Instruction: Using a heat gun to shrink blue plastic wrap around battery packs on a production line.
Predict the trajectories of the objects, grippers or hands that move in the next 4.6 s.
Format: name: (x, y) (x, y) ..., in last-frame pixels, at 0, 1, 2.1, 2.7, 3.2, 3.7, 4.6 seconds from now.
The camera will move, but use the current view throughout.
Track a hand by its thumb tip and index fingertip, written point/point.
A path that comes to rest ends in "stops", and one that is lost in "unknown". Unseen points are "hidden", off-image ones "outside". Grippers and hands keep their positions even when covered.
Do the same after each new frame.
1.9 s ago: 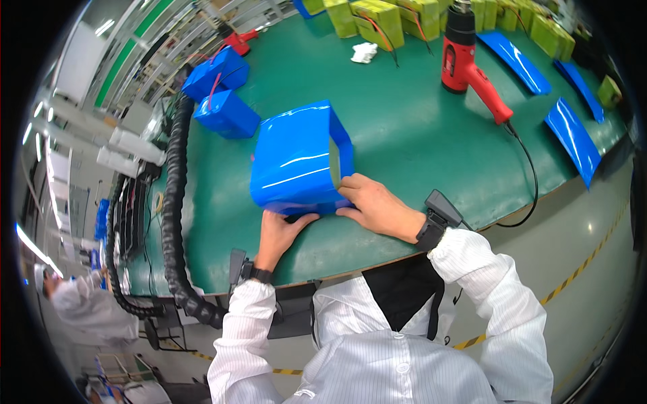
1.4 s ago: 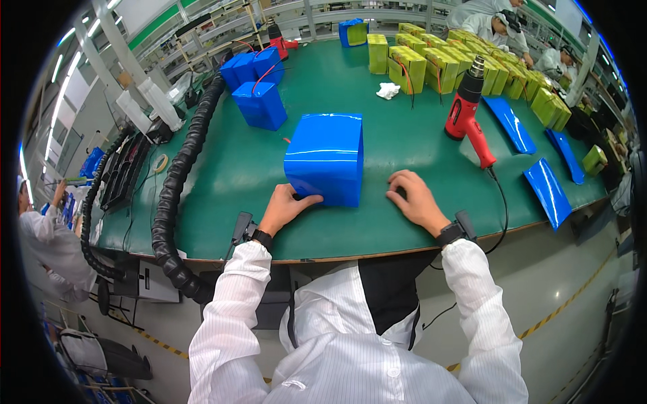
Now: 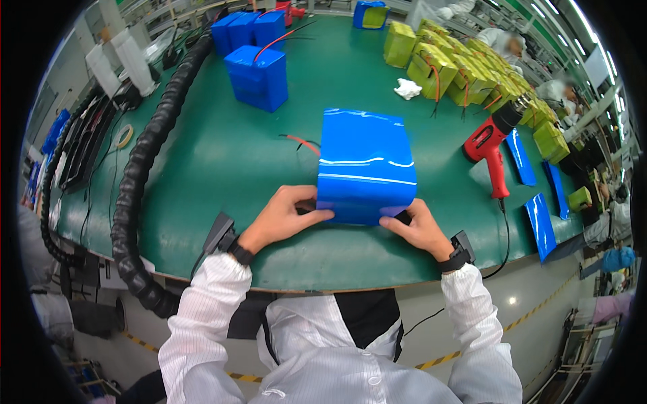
battery pack in blue shrink wrap: (365, 167) (343, 161) (334, 158) (335, 159) (326, 154) stops
red and black heat gun: (489, 135) (481, 136) (476, 159) (545, 254) (495, 212) (490, 208) (487, 217)
left hand: (330, 214)/(329, 202) (318, 212)/(319, 183) (310, 201)/(305, 187) (316, 212)/(313, 194) (304, 199)/(305, 183) stops
right hand: (382, 222)/(381, 209) (488, 158)/(473, 167) (479, 181)/(458, 192) (534, 276)/(538, 274) (495, 236)/(510, 223) (489, 234)/(503, 222) (487, 242)/(502, 227)

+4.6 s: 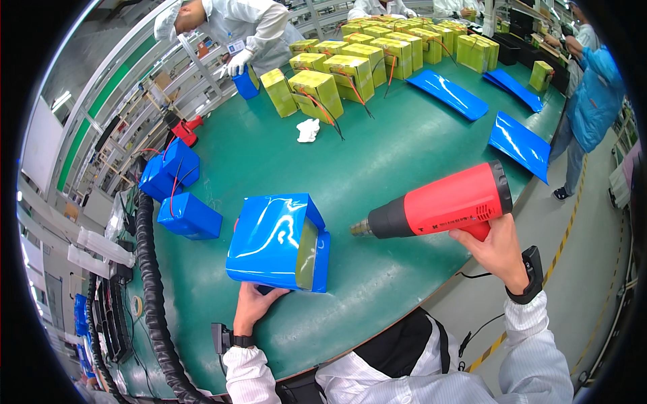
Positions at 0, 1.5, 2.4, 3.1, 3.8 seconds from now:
red and black heat gun: (443, 204) (434, 267) (455, 260) (488, 257) (508, 219)
left hand: (287, 289)/(276, 272) (286, 290)/(276, 276) (257, 282)/(264, 278) (243, 277)/(253, 270) (254, 272)/(257, 269)
right hand: (455, 233)/(463, 205) (446, 293)/(457, 264) (463, 295)/(475, 258) (504, 287)/(521, 257) (524, 258)/(546, 225)

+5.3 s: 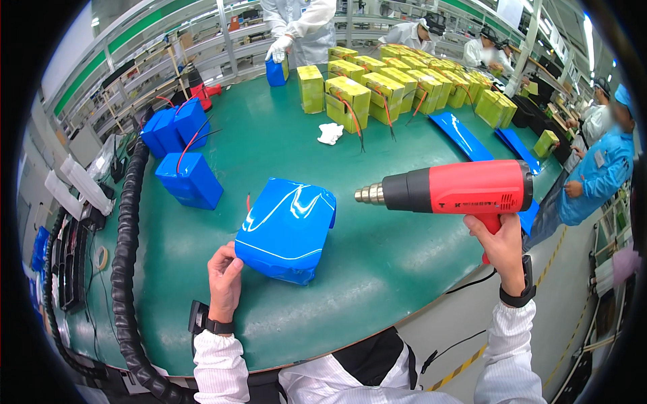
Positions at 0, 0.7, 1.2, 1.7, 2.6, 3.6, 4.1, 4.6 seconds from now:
battery pack in blue shrink wrap: (286, 230) (280, 231) (279, 230) (268, 230) (310, 232) (317, 233) (323, 236) (324, 235)
red and black heat gun: (455, 188) (445, 204) (436, 206) (442, 212) (491, 174) (482, 160) (498, 186) (516, 225)
left hand: (240, 261)/(240, 261) (232, 261)/(233, 259) (226, 262)/(226, 248) (257, 277)/(245, 254) (323, 298)/(313, 273) (321, 293)/(316, 286) (272, 184)/(283, 178) (289, 174)/(321, 176)
right hand: (468, 218)/(473, 206) (456, 232)/(462, 217) (442, 235)/(449, 219) (450, 242)/(457, 225) (505, 209)/(509, 188) (506, 183)/(504, 161) (517, 211)/(519, 191) (524, 249)/(525, 242)

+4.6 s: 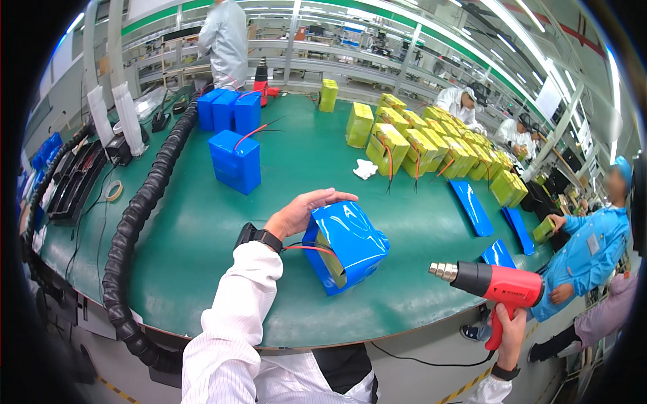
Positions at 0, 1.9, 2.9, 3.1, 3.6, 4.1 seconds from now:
battery pack in blue shrink wrap: (346, 245) (327, 256) (345, 260) (345, 259) (343, 257) (335, 258)
red and black heat gun: (497, 284) (436, 304) (403, 342) (402, 345) (408, 365) (420, 373)
left hand: (334, 189)/(356, 200) (332, 294)/(357, 285) (341, 249)/(344, 248) (338, 250)/(342, 250) (328, 248)/(336, 246) (329, 245)/(339, 244)
right hand: (500, 304)/(502, 300) (434, 325)/(448, 311) (403, 360)/(419, 346) (401, 366)/(415, 352) (408, 377)/(420, 361) (434, 372)/(457, 357)

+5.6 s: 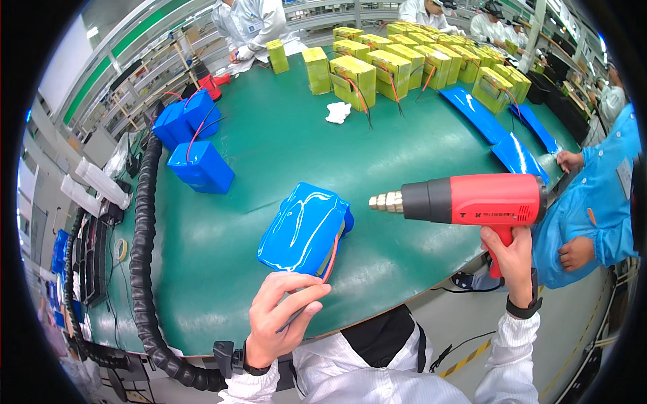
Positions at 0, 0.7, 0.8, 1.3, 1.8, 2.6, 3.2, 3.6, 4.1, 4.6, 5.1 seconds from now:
battery pack in blue shrink wrap: (304, 230) (304, 232) (303, 232) (302, 234) (307, 234) (309, 229) (307, 210) (298, 203) (301, 207) (298, 217) (294, 219)
red and black heat gun: (473, 200) (474, 197) (476, 199) (477, 239) (493, 177) (417, 69) (393, 61) (389, 67) (355, 55) (391, 71) (387, 65)
left hand: (322, 302)/(325, 290) (348, 315)/(353, 301) (354, 317)/(359, 301) (367, 321)/(380, 301) (337, 317)/(334, 309) (306, 277)/(255, 229) (262, 227)/(253, 195) (333, 257)/(256, 192) (333, 244)/(249, 201) (315, 272)/(232, 201) (301, 273)/(229, 196)
right hand: (484, 227)/(488, 220) (482, 230)/(485, 221) (485, 233)/(492, 216) (494, 276)/(511, 245) (517, 225)/(536, 165) (470, 120)/(475, 34) (445, 98)/(440, 22) (443, 95)/(424, 37) (403, 74)/(398, 10) (453, 103)/(435, 34) (430, 96)/(428, 35)

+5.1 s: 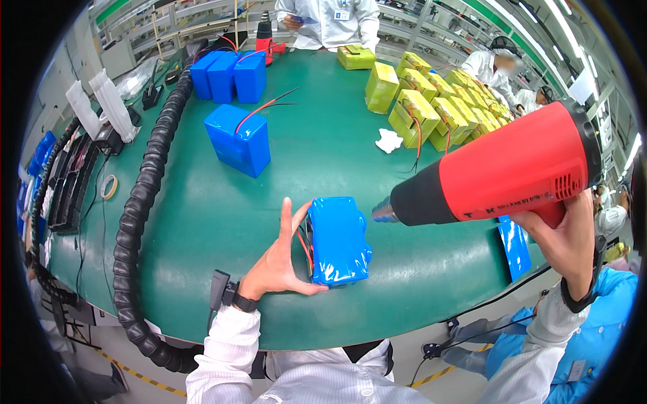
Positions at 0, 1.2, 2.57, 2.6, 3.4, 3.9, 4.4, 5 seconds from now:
battery pack in blue shrink wrap: (339, 241) (317, 232) (318, 234) (318, 234) (318, 230) (321, 233) (329, 239) (336, 243)
red and black heat gun: (497, 172) (472, 243) (439, 288) (439, 289) (427, 304) (415, 321) (421, 328) (428, 327)
left hand: (324, 290)/(282, 196) (289, 272)/(258, 196) (271, 258)/(272, 235) (268, 259)/(269, 235) (281, 257)/(289, 240) (298, 267)/(300, 256) (315, 273)/(319, 266) (330, 277)/(341, 270)
right hand: (514, 217)/(535, 171) (472, 272)/(486, 253) (439, 312)/(456, 293) (437, 313)/(455, 295) (425, 328)/(440, 313) (414, 344)/(430, 331) (420, 349)/(436, 336) (421, 351)/(438, 337)

